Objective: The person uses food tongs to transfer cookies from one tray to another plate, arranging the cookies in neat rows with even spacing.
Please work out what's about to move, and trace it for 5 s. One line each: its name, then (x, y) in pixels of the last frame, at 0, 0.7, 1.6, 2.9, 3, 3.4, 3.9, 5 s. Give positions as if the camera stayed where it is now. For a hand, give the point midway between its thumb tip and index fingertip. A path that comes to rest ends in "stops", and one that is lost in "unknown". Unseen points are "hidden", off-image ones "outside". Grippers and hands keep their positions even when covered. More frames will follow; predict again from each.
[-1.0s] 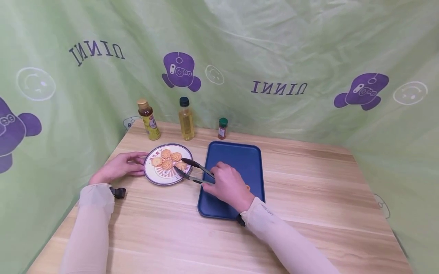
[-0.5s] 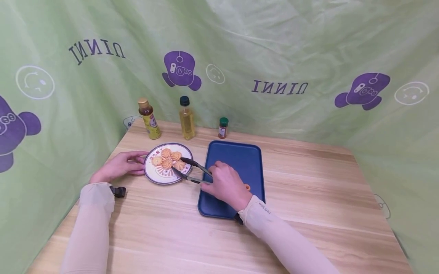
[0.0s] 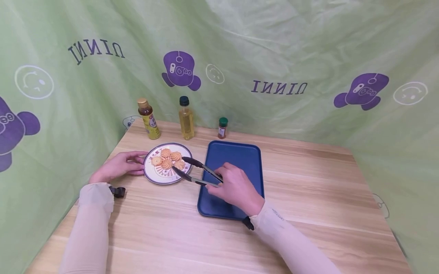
metal tongs with black tips: (202, 175) (236, 195) (247, 203) (209, 186) (204, 184) (186, 179) (175, 180) (176, 179)
round flat cookie with a dark spot: hidden (223, 187) (223, 188) (186, 173) (182, 171) (165, 169) (155, 170) (156, 171)
right hand: (212, 183) (247, 204) (258, 213) (220, 195) (214, 192) (197, 187) (182, 183) (184, 185)

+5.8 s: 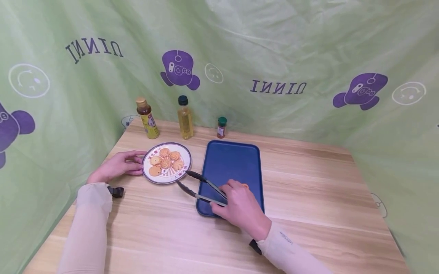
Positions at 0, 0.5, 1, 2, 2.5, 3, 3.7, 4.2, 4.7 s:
metal tongs with black tips: (205, 190) (243, 199) (265, 209) (265, 209) (263, 207) (250, 198) (209, 185) (188, 181) (187, 181)
pretzel-shaped cookie: (245, 186) (245, 186) (245, 186) (243, 189) (241, 187) (228, 181) (187, 173) (169, 172) (167, 172)
right hand: (217, 199) (254, 209) (277, 220) (278, 222) (276, 220) (261, 210) (222, 195) (200, 189) (199, 189)

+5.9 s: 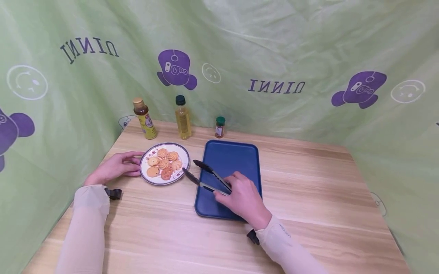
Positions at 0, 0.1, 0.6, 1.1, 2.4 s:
metal tongs with black tips: (209, 180) (215, 178) (257, 166) (291, 168) (292, 177)
right hand: (220, 189) (225, 188) (267, 177) (298, 180) (296, 192)

